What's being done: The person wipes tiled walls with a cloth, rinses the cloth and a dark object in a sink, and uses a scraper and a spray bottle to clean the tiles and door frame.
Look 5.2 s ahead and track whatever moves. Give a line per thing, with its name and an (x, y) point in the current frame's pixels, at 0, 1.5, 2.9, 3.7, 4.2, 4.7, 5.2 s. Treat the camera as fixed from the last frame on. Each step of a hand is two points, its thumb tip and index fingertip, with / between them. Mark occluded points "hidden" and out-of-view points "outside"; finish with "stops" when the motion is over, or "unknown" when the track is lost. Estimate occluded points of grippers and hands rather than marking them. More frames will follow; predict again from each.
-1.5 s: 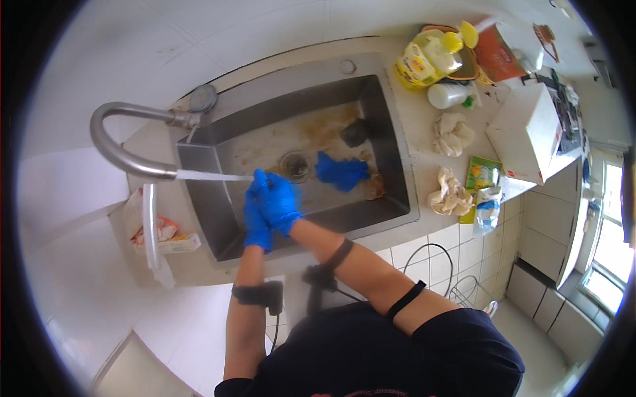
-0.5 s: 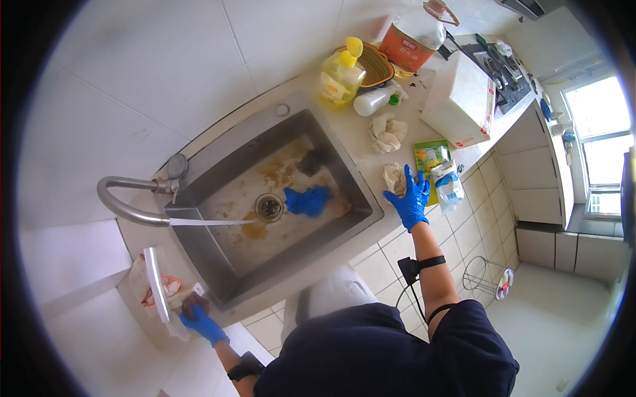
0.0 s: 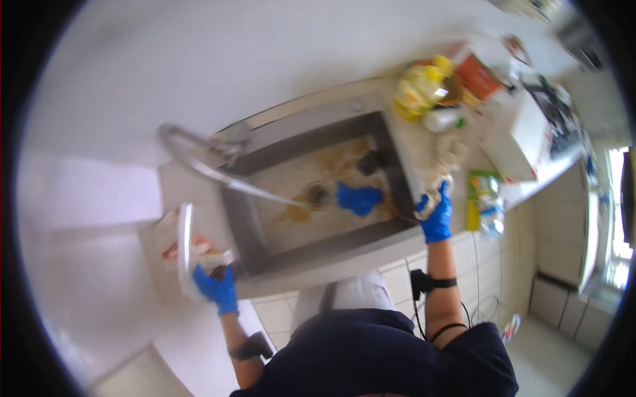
beige cleaning cloth: (431, 198) (280, 258) (154, 322) (160, 324) (176, 321) (192, 311) (175, 304)
left hand: (224, 268)/(200, 262) (276, 338)/(274, 333) outside outside outside outside (200, 396)/outside
right hand: (444, 182)/(434, 185) (299, 228)/(289, 214) (169, 331)/(168, 318) (169, 332)/(166, 318) (183, 333)/(183, 321) (194, 319)/(198, 310) (178, 313)/(180, 300)

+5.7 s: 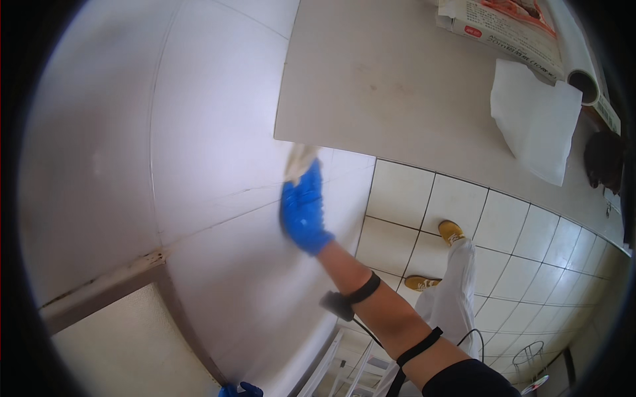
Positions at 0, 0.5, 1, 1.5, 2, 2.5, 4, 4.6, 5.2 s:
beige cleaning cloth: (300, 162) (340, 168) (357, 286) (554, 269) (574, 345) outside hidden hidden hidden
red-handled scraper: hidden hidden hidden (534, 388) (534, 388) (534, 388) (534, 388) (514, 396) outside
left hand: (242, 376)/(227, 380) (245, 378)/(227, 381) (244, 377)/(226, 380) (340, 396)/(312, 396) (571, 359)/(567, 328) outside (541, 374)/(542, 371) (517, 387)/(520, 384) outside
right hand: (288, 181)/(309, 159) (314, 185)/(332, 173) (368, 301)/(361, 283) (552, 271)/(551, 260) (572, 358)/(577, 343) (574, 344)/(562, 335) outside outside outside

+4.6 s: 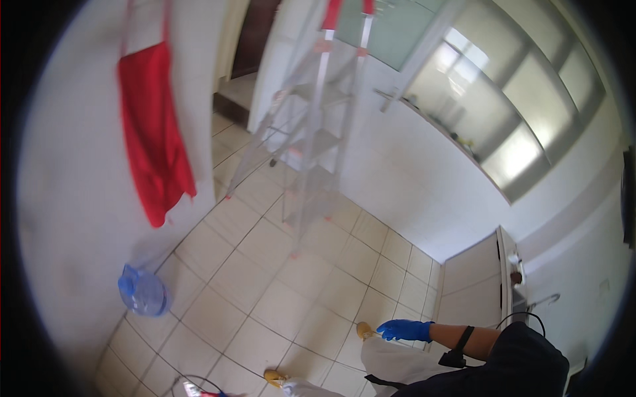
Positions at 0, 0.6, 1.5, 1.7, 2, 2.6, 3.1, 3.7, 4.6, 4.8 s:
beige cleaning cloth: hidden hidden (412, 262) (416, 259) (422, 256) (424, 260) (422, 255) (429, 242) (428, 349) (436, 319)
red-handled scraper: (202, 392) (463, 242) (446, 160) (455, 167) (450, 161) (439, 173) (431, 168) (438, 186) (281, 228) (198, 280)
left hand: (223, 391)/(216, 396) (455, 267)/(444, 256) (402, 252)/(397, 255) (406, 251)/(401, 253) (412, 249)/(407, 251) (412, 254)/(408, 256) (410, 246)/(406, 251) (422, 240)/(415, 240) (433, 355)/(433, 356) (439, 326)/(432, 327)
right hand: (384, 334)/(377, 331) (448, 254)/(442, 253) (441, 174)/(439, 175) (448, 182)/(446, 183) (445, 176)/(443, 176) (435, 188)/(433, 187) (428, 183)/(425, 183) (433, 197)/(430, 199) (282, 236)/(292, 230) (214, 278)/(206, 275)

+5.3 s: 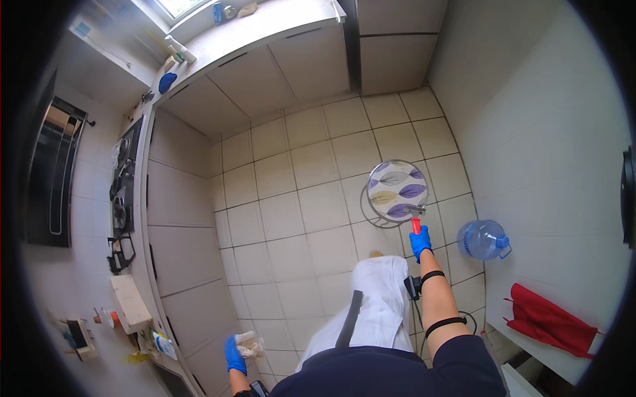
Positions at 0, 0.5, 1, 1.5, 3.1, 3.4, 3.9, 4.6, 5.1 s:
beige cleaning cloth: (249, 345) (216, 316) (228, 250) hidden hidden (384, 392) outside outside outside
red-handled scraper: (416, 220) (399, 197) hidden hidden hidden hidden hidden hidden hidden
white spray bottle: (181, 50) (181, 50) (181, 50) (186, 63) outside outside outside outside outside
left hand: (234, 338)/(239, 336) (213, 302)/(218, 308) (211, 254)/(219, 256) (297, 211)/(307, 210) (389, 329)/(391, 324) outside/(397, 393) outside outside outside
right hand: (412, 233)/(418, 228) (392, 206)/(406, 198) (208, 58)/(215, 39) (179, 55)/(181, 52) outside outside outside outside outside

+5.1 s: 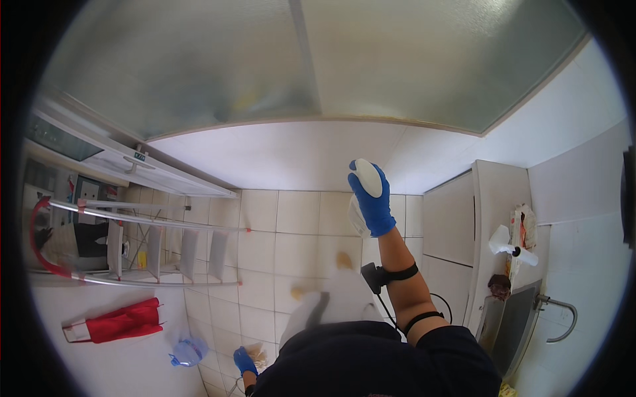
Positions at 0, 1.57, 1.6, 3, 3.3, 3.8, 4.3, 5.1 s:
beige cleaning cloth: (256, 354) (240, 357) (240, 355) (225, 349) (223, 336) (241, 347) (277, 366) (301, 340)
white spray bottle: (364, 196) (173, 183) (178, 184) (329, 236) (346, 233) (377, 247) (432, 286) (533, 288)
left hand: (242, 347)/(243, 349) (228, 351)/(235, 353) (228, 351)/(235, 354) (212, 339)/(216, 340) (212, 325)/(214, 324) (229, 335)/(230, 336) (262, 359)/(265, 357) (287, 342)/(294, 338)
right hand: (354, 175)/(356, 169) (168, 175)/(172, 170) (171, 177)/(175, 172) (332, 207)/(336, 207) (339, 220)/(345, 216) (390, 218)/(392, 218) (446, 273)/(455, 263) (557, 279)/(556, 276)

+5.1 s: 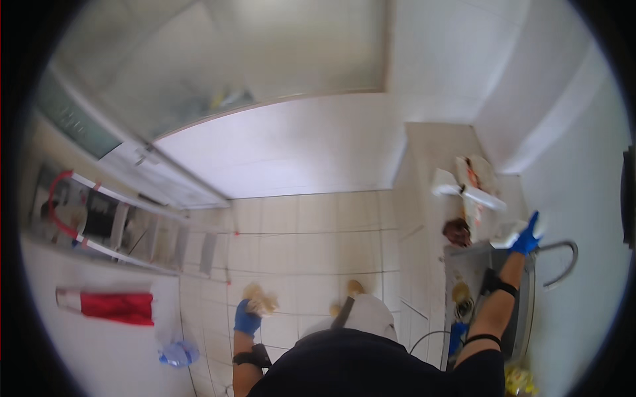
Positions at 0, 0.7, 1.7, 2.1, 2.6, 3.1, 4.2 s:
beige cleaning cloth: (260, 300) (305, 279) (373, 97) (328, 106) (379, 64) (363, 38) (313, 110)
white spray bottle: (511, 235) (511, 217) (511, 217) (511, 217) (511, 217) (511, 217) hidden
left hand: (246, 300)/(253, 297) (288, 282)/(294, 276) (226, 326)/(236, 320) (219, 288)/(229, 279) (222, 278)/(233, 268) (228, 277)/(237, 270) (240, 290)/(248, 282)
right hand: (535, 214)/(537, 216) (375, 238)/(374, 217) (355, 96)/(373, 95) (319, 119)/(326, 105) (347, 79)/(357, 65) (355, 51)/(343, 44) (325, 112)/(318, 109)

